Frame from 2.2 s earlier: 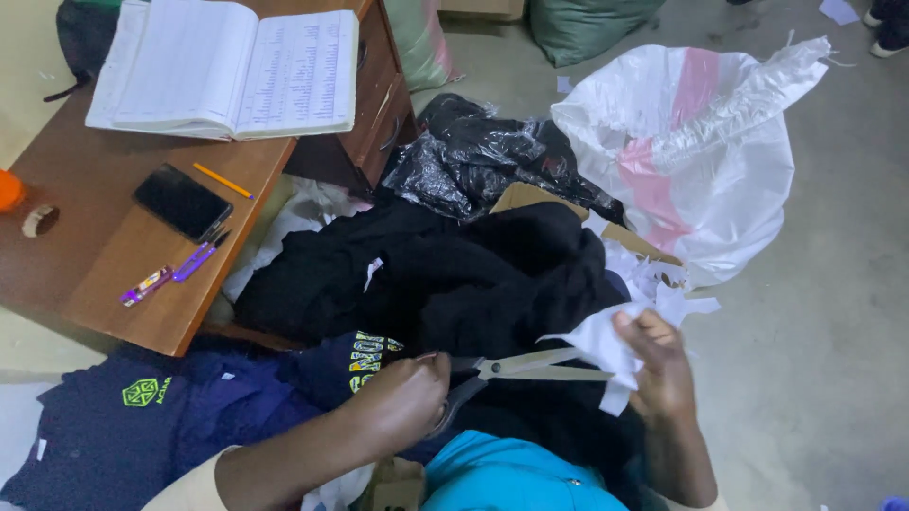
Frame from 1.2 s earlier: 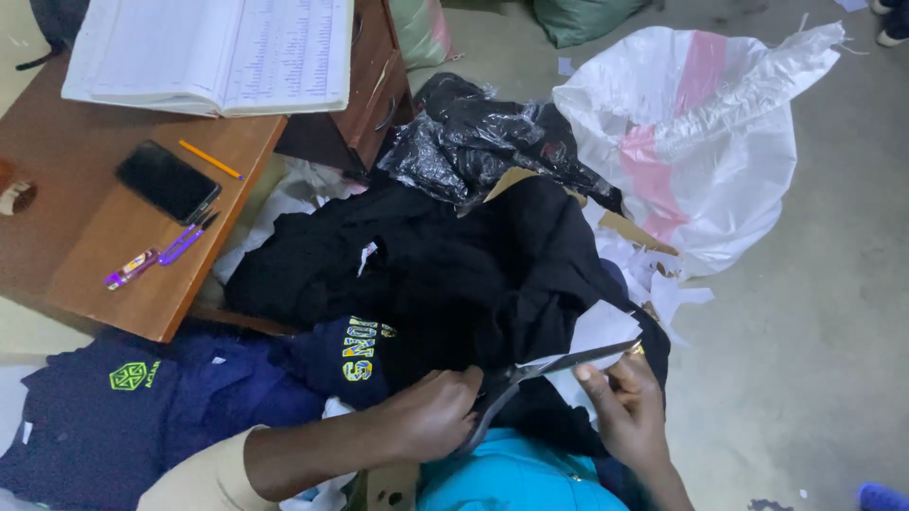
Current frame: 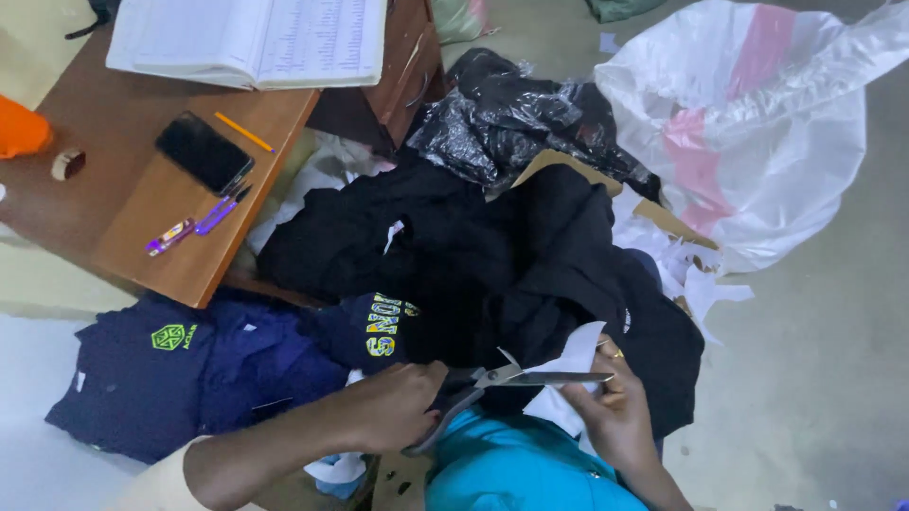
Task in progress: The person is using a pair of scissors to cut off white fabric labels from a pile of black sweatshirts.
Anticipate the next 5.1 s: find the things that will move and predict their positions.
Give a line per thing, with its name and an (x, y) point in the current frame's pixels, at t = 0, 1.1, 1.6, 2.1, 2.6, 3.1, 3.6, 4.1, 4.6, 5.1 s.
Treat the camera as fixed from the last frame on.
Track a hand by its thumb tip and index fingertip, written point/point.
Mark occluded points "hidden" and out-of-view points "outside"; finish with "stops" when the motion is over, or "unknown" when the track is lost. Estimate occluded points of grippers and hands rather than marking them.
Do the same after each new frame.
black-handled scissors: (487, 378) (550, 272) (566, 241) (525, 261) (509, 383) (528, 359) (545, 354) (541, 331) (541, 272) (358, 184)
black sweatshirt with red crest: (568, 291) (556, 281) (558, 289) (549, 289) (527, 285) (523, 290) (506, 296) (497, 290) (513, 278) (414, 201)
white backing fabric piece: (571, 380) (607, 348) (629, 329) (613, 339) (587, 312) (579, 321) (572, 328) (561, 339) (578, 347) (716, 361)
left hand: (431, 415)/(431, 400) (546, 327)/(526, 297) (558, 289)/(544, 269) (530, 303)/(523, 288) (491, 428)/(487, 429) (514, 410)/(504, 398) (536, 418)/(522, 403) (534, 392)/(518, 388) (534, 311)/(508, 272) (343, 200)/(339, 185)
right hand: (558, 390)/(561, 388) (611, 328)/(616, 337) (644, 370)/(649, 323) (603, 322)/(613, 342) (625, 266)/(602, 271) (597, 288)/(577, 273) (597, 295)/(576, 309) (574, 321)/(570, 343) (602, 314)/(570, 311) (755, 342)/(727, 345)

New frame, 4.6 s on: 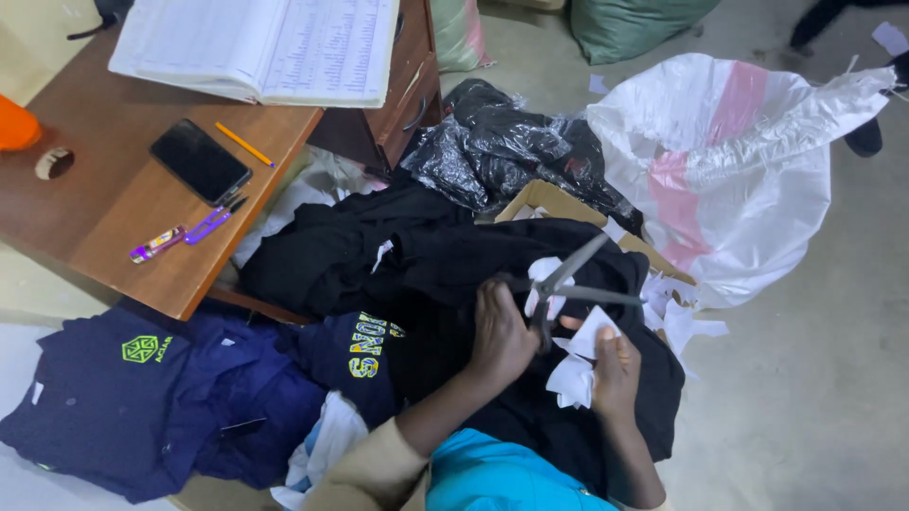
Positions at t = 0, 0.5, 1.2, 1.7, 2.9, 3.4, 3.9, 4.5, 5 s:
black-handled scissors: (545, 288) (366, 193) (369, 207) (451, 234) (609, 302) (565, 273) (587, 293) (554, 232) (482, 261)
black sweatshirt with red crest: (525, 291) (422, 213) (394, 230) stops
black sweatshirt with red crest: hidden (551, 347) (551, 347) (551, 347) (555, 311) (587, 309) (585, 314) (586, 330) (585, 312)
white backing fabric piece: (581, 362) (708, 381) (664, 302) hidden hidden hidden hidden hidden hidden
white backing fabric piece: hidden hidden hidden hidden (601, 414) (572, 348) (582, 353) (595, 288) (640, 299)
left hand: (538, 325)/(514, 286) (351, 209)/(349, 193) (365, 227)/(349, 222) (469, 274)/(462, 278) (626, 383)/(618, 373) (571, 318)/(570, 307) (585, 340)/(582, 318) (583, 300)/(577, 286) (494, 303)/(485, 292)
right hand: (606, 330)/(573, 327) (745, 363)/(719, 366) (678, 289)/(662, 293) (642, 304)/(636, 312) (569, 403)/(561, 391) (594, 358)/(606, 367) (602, 344)/(592, 342) (625, 269)/(609, 268) (724, 281)/(692, 272)

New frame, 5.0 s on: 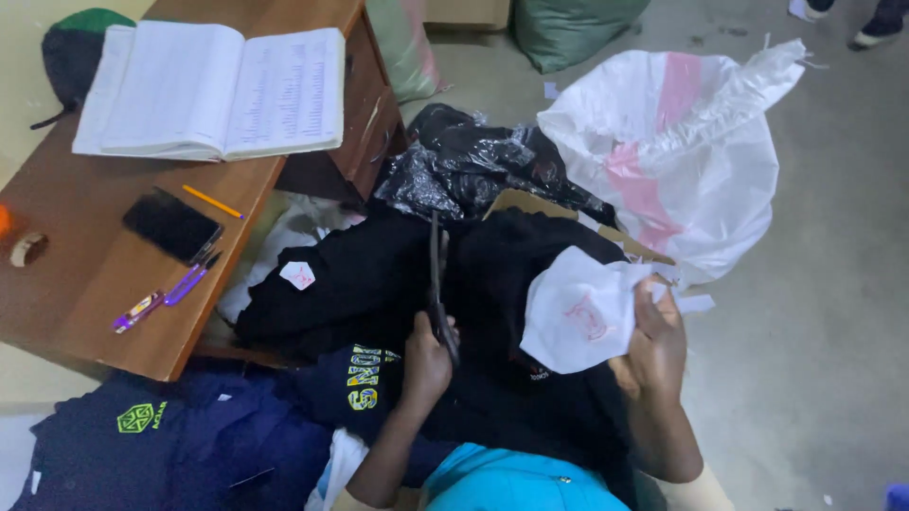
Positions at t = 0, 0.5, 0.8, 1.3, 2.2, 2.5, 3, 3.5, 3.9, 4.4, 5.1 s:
black-handled scissors: (436, 295) (512, 280) (542, 270) (607, 325) (640, 435) (629, 431) (502, 280) (526, 325) (503, 431) (523, 400) (544, 390)
black sweatshirt with red crest: (533, 334) (548, 342) (554, 345) (552, 342) (550, 334) (545, 327) (547, 336) (565, 338) (549, 319) stops
white backing fabric piece: (582, 312) (580, 343) (581, 342) (583, 369) (621, 334) (615, 331) (592, 333) (600, 334) (615, 345) (609, 350) (599, 367)
left hand: (454, 336)/(444, 325) (545, 328)/(532, 315) (555, 325)/(549, 301) (590, 343)/(590, 325) (591, 401)/(605, 375) (593, 404)/(601, 389) (492, 325)/(528, 341) (552, 397)/(557, 370) (459, 451)/(459, 445) (491, 450)/(480, 439) (516, 440)/(507, 437)
right hand: (654, 284)/(627, 278) (621, 336)/(643, 324) (614, 347)/(620, 338) (599, 345)/(610, 321) (620, 346)/(596, 362) (607, 344)/(584, 356) (549, 347)/(548, 366) (553, 343)/(553, 375) (615, 345)/(593, 341) (601, 360)/(586, 355) (573, 387)/(573, 401)

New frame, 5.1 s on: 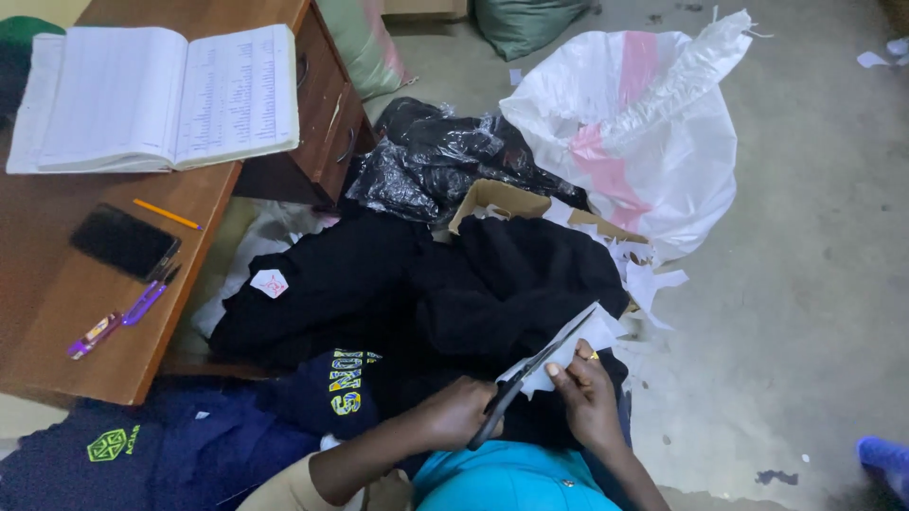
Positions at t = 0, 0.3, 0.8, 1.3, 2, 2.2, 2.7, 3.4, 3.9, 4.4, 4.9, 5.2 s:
black-handled scissors: (520, 376) (499, 360) (473, 387) (504, 384) (489, 370) (486, 360) (460, 387) (488, 387) (484, 386) (482, 383) (521, 277) (492, 229)
black sweatshirt with red crest: (518, 305) (521, 309) (513, 307) (505, 305) (508, 301) (545, 306) (517, 309) (519, 313) (515, 312) (511, 318) (506, 335) (512, 347)
white backing fabric piece: (574, 348) (567, 355) (581, 355) (565, 371) (570, 368) (653, 313) (584, 338) (590, 371) (585, 370) (596, 375) (611, 353) (607, 318)
left hand: (496, 428)/(486, 426) (457, 384)/(448, 371) (429, 423)/(426, 415) (467, 420)/(456, 415) (443, 378)/(437, 367) (434, 391)/(439, 365) (414, 427)/(415, 410) (444, 424)/(438, 413) (440, 416)/(434, 408) (434, 412)/(431, 406) (522, 307)/(503, 285) (488, 289)/(484, 277)
right hand: (550, 371)/(550, 384) (618, 342)/(593, 322) (586, 361)/(583, 340) (553, 395)/(554, 390) (575, 357)/(568, 349) (646, 313)/(641, 324) (570, 363)/(569, 350) (581, 402)/(579, 374) (568, 399)/(575, 369) (577, 391)/(577, 365) (634, 387)/(619, 351) (681, 356)/(698, 336)

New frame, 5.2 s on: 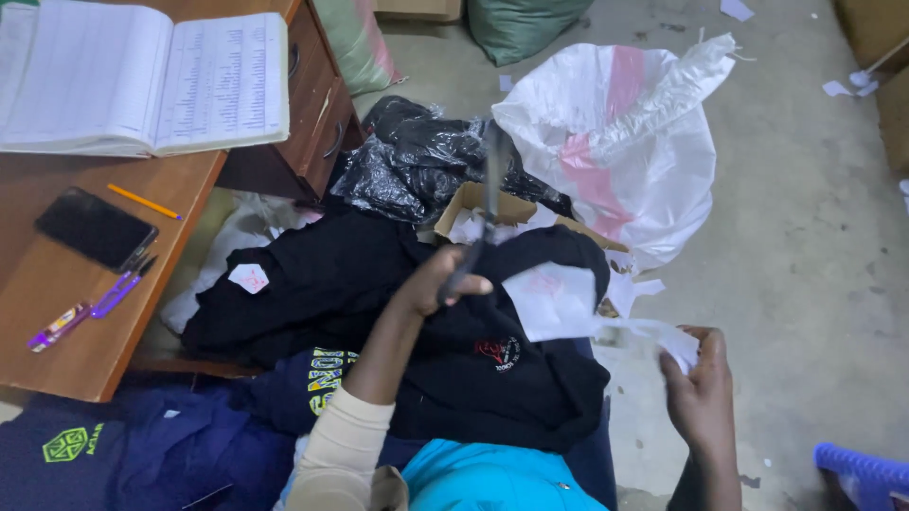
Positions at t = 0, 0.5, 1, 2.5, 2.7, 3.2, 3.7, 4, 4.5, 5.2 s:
black-handled scissors: (487, 230) (517, 237) (470, 230) (541, 377) (518, 407) (513, 407) (529, 375) (534, 373) (497, 360) (478, 398)
black sweatshirt with red crest: (504, 348) (506, 349) (514, 337) (506, 324) (508, 322) (508, 317) (497, 317) (493, 306) (501, 312) (508, 307)
white backing fabric piece: (596, 321) (568, 324) (618, 253) (621, 328) (620, 327) (621, 325) (583, 349) (570, 361) (572, 368) (561, 391)
left hand: (482, 289)/(477, 277) (503, 289)/(486, 282) (505, 280)/(487, 271) (531, 418)/(509, 419) (491, 449)/(485, 449) (482, 453)/(472, 449) (512, 426)/(499, 418) (518, 427)/(503, 421) (451, 382)/(451, 364) (445, 428)/(436, 426)
right hand: (667, 359)/(683, 339) (596, 316)/(579, 320) (619, 232)/(612, 239) (620, 338)/(608, 334) (621, 337)/(605, 328) (624, 335)/(613, 321) (579, 364)/(572, 349) (557, 373)/(551, 380) (622, 342)/(577, 333) (557, 393)/(559, 390)

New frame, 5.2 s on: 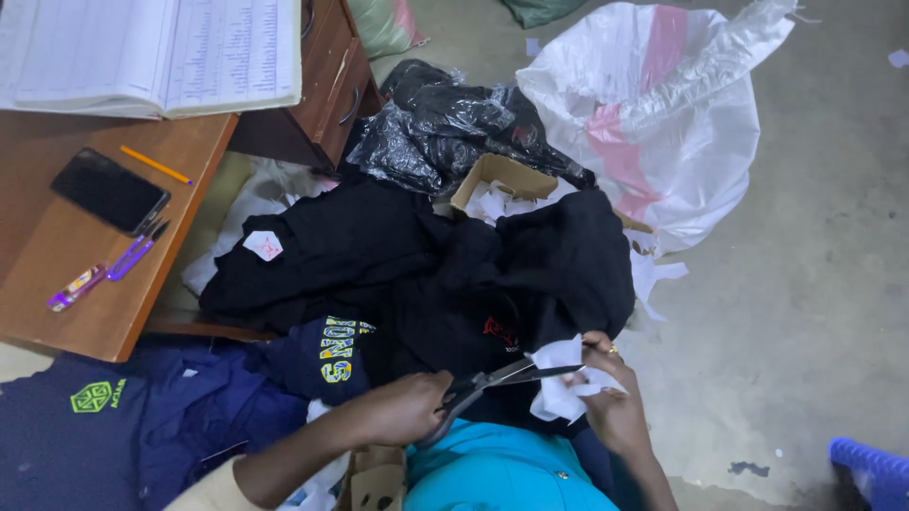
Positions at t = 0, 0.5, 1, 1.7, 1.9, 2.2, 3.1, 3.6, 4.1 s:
black-handled scissors: (481, 382) (505, 369) (562, 258) (345, 226) (330, 251) (307, 251) (458, 267) (454, 285) (483, 294)
black sweatshirt with red crest: (518, 291) (512, 293) (517, 285) (320, 202) (333, 250) (331, 252) (317, 254) stops
black sweatshirt with red crest: hidden hidden hidden (501, 344) (501, 344) (501, 344) (494, 330) (486, 300) (472, 304)
white backing fabric piece: (568, 380) (563, 390) (541, 375) (612, 353) (625, 331) (626, 303) hidden hidden hidden
left hand: (447, 410)/(437, 407) (465, 395)/(456, 391) (541, 298)/(530, 266) (305, 252)/(296, 225) (312, 271)/(304, 255) (294, 270)/(283, 260) (469, 309)/(462, 314) (493, 349)/(481, 305) (495, 338)/(495, 310)
right hand: (563, 383)/(566, 379) (564, 393)/(571, 385) (534, 367)/(534, 357) (625, 355)/(630, 333) (634, 329)/(641, 314) (631, 301)/(634, 290) (560, 324)/(573, 327) (509, 342)/(519, 346) (585, 347)/(572, 347)

